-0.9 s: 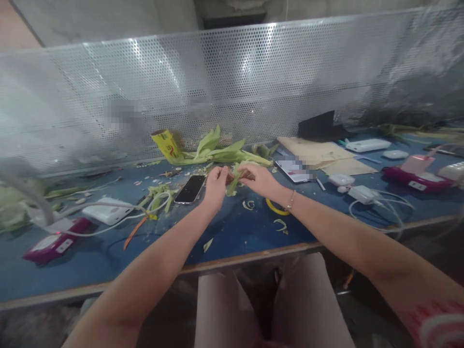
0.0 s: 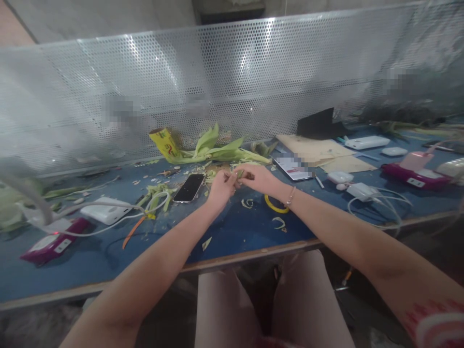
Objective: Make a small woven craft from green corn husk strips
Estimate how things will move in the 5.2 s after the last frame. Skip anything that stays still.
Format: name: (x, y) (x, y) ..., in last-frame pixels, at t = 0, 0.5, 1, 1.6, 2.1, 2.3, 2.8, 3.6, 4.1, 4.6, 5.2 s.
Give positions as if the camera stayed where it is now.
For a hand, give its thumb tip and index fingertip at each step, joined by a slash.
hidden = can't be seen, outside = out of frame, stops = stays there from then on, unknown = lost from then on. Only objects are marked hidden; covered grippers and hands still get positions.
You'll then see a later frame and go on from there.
left hand: (239, 171)/(235, 179) (234, 177)/(228, 182) (236, 177)/(226, 182) (235, 171)/(227, 182) (235, 170)/(224, 182) (236, 170)/(225, 183) (226, 160)/(229, 172) (236, 176)/(238, 181) (243, 180)/(244, 182) (240, 178)/(238, 180) (241, 177)/(239, 177)
right hand: (242, 181)/(232, 175) (238, 182)/(239, 176) (240, 180)/(242, 177) (240, 182)/(243, 184) (243, 184)/(245, 189) (245, 185)/(246, 190) (245, 177)/(247, 182) (244, 175)/(246, 181) (244, 174)/(243, 176) (242, 180)/(243, 181) (239, 181)/(243, 181)

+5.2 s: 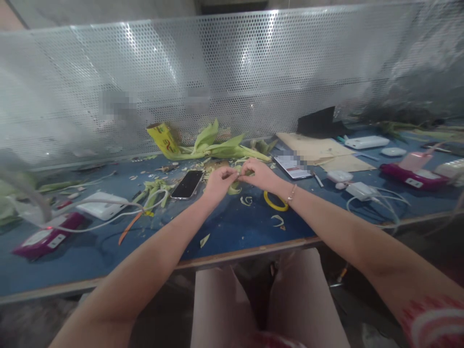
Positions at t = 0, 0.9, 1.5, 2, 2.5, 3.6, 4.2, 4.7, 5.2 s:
woven green corn husk piece: (236, 178) (237, 178) (236, 178) (236, 174) (236, 177) (236, 176) (242, 174) (238, 169) (224, 166)
scissors with yellow and red handles: (275, 199) (275, 199) (275, 199) (275, 199) (275, 199) (275, 199) (278, 193) (281, 157) (243, 175)
left hand: (240, 175)/(238, 175) (240, 175)/(240, 176) (237, 173)/(236, 174) (230, 172)/(229, 175) (228, 172)/(225, 179) (236, 168)/(234, 176) (240, 187)/(238, 185) (228, 173)/(225, 173) (215, 164)/(213, 166)
right hand: (238, 178)/(242, 178) (242, 176)/(243, 177) (241, 173)/(239, 176) (244, 172)/(245, 175) (247, 180)/(252, 185) (244, 180)/(252, 183) (275, 195)/(282, 194) (278, 159)/(281, 160) (241, 181)/(247, 172)

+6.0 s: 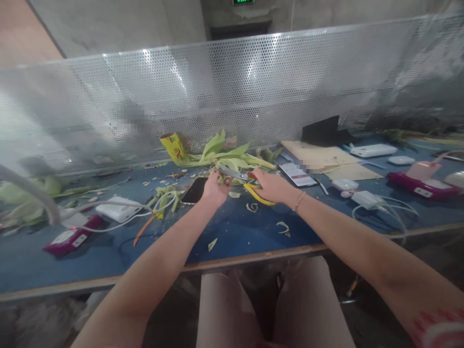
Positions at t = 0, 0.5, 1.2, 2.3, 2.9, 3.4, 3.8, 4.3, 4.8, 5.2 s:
woven green corn husk piece: (231, 174) (231, 175) (234, 175) (232, 173) (232, 174) (232, 175) (233, 173) (236, 171) (244, 166) (253, 171)
scissors with yellow and red handles: (251, 184) (250, 183) (252, 177) hidden (251, 178) (250, 178) (254, 172) (279, 173) (273, 196) (273, 196)
left hand: (221, 171)/(218, 173) (221, 170)/(218, 173) (227, 173)/(225, 175) (220, 175)/(223, 179) (220, 176)/(222, 179) (220, 176)/(222, 178) (222, 173)/(223, 175) (222, 166)/(218, 169) (235, 166)/(231, 170) (252, 186)/(248, 189)

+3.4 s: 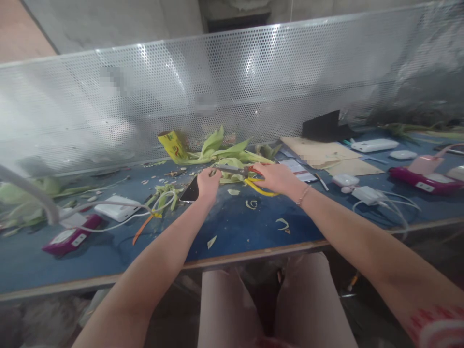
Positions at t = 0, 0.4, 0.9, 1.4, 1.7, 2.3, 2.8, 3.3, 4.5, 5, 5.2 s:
woven green corn husk piece: (231, 172) (231, 170) (235, 168) (243, 163) (252, 168) (251, 166) (247, 167) (235, 178) (238, 180) (217, 183) (213, 192)
scissors with yellow and red handles: (249, 175) (253, 168) (278, 170) (272, 193) stops
left hand: (219, 173)/(221, 175) (220, 170)/(222, 172) (220, 164)/(217, 166) (233, 163)/(229, 168) (251, 183)/(247, 186) (259, 183)/(259, 184) (248, 177)/(241, 181) (240, 174)/(241, 185) (230, 168)/(237, 174) unknown
right hand: (252, 182)/(254, 172) (253, 173)/(259, 170) (270, 170)/(281, 176) (249, 183)/(253, 193) (256, 158)/(247, 171) (253, 161)/(248, 163) (261, 153)/(262, 168) (239, 204)/(235, 204) (246, 182)/(244, 177) (227, 187)/(211, 166) (226, 185)/(206, 177)

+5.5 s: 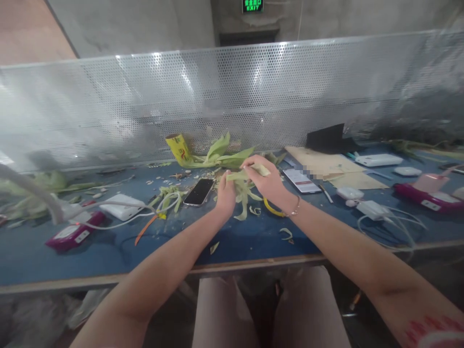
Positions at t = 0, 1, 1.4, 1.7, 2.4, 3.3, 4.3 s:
woven green corn husk piece: (241, 184) (247, 182) (249, 194) (248, 192) (243, 186) (235, 185) (248, 180)
left hand: (231, 172)/(237, 177) (240, 186)/(241, 184) (245, 192)/(249, 187) (245, 183)/(246, 186) (240, 173)/(237, 179) (237, 169)/(233, 173) (245, 173)/(247, 173)
right hand: (244, 168)/(244, 171) (240, 190)/(238, 162) (242, 193)/(252, 193) (253, 191)/(248, 197) (268, 179)/(258, 187) (241, 195)/(232, 183) (251, 168)/(254, 179)

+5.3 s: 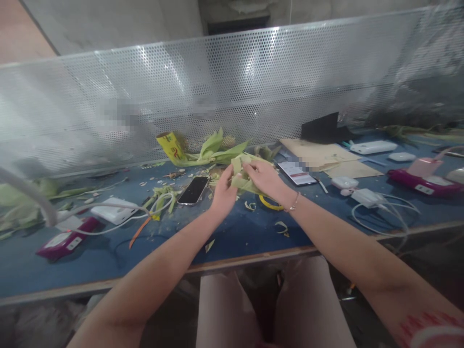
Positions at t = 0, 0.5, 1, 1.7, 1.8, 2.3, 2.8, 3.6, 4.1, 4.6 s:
woven green corn husk piece: (241, 172) (243, 177) (246, 181) (245, 179) (243, 179) (246, 175) (244, 179) (240, 181) (241, 181) (223, 185)
left hand: (243, 175)/(243, 164) (244, 174)/(244, 165) (243, 171)/(244, 167) (239, 169)/(239, 167) (241, 171)/(240, 167) (248, 175)/(246, 168) (250, 182)/(250, 183) (244, 176)/(246, 177) (242, 175)/(245, 177) (238, 184)/(236, 180)
right hand: (242, 163)/(251, 176) (245, 161)/(247, 173) (242, 167)/(245, 178) (261, 176)/(256, 172) (262, 175)/(256, 168) (251, 160)/(254, 172) (239, 168)/(250, 173) (247, 162)/(241, 163) (243, 161)/(242, 165) (230, 187)/(227, 191)

